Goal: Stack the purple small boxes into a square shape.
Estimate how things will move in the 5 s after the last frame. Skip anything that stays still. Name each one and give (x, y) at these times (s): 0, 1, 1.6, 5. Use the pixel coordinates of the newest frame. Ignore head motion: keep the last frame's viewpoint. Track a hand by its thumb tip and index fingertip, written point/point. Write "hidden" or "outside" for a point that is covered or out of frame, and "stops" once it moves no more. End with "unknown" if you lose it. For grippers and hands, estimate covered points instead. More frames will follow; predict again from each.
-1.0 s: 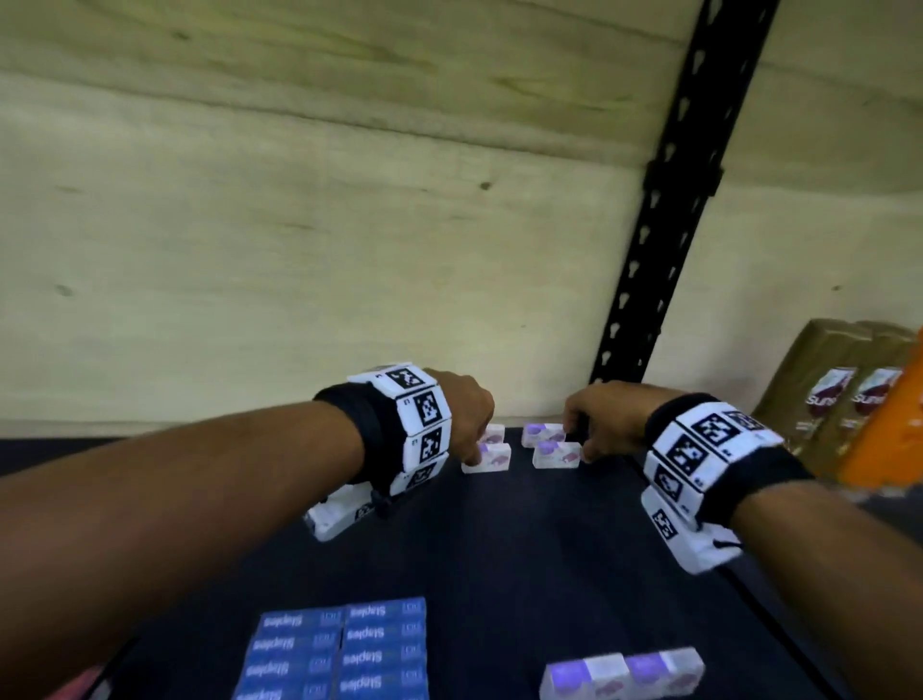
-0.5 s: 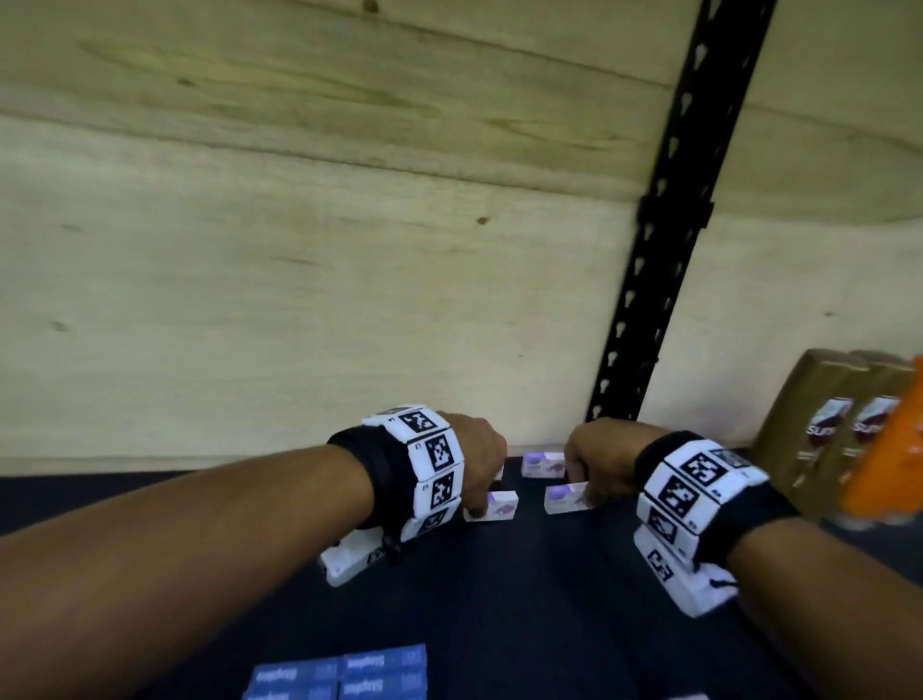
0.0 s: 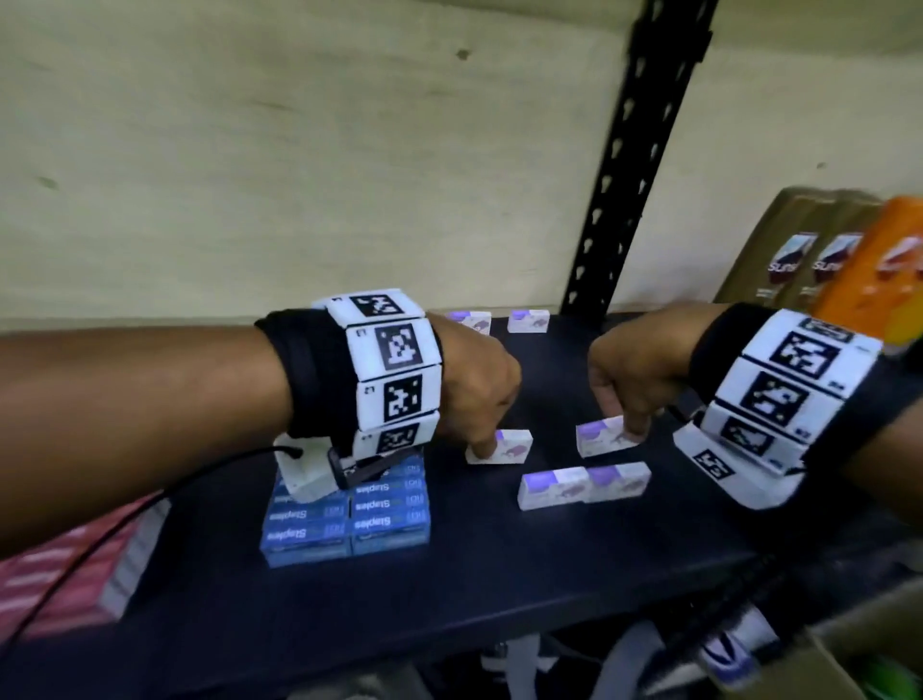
small purple and white box: (502, 446) (540, 469) (561, 466) (561, 467)
small purple and white box: (606, 436) (615, 463) stops
small purple and white box: (469, 322) (469, 322) (469, 322) (541, 458)
small purple and white box: (528, 320) (528, 320) (528, 320) (620, 451)
left hand: (482, 435)/(470, 424) (550, 503)/(534, 471) (578, 505)/(556, 470) (529, 508)/(514, 469)
right hand: (639, 438)/(624, 422) (634, 506)/(601, 469) (636, 504)/(595, 461) (655, 506)/(613, 462)

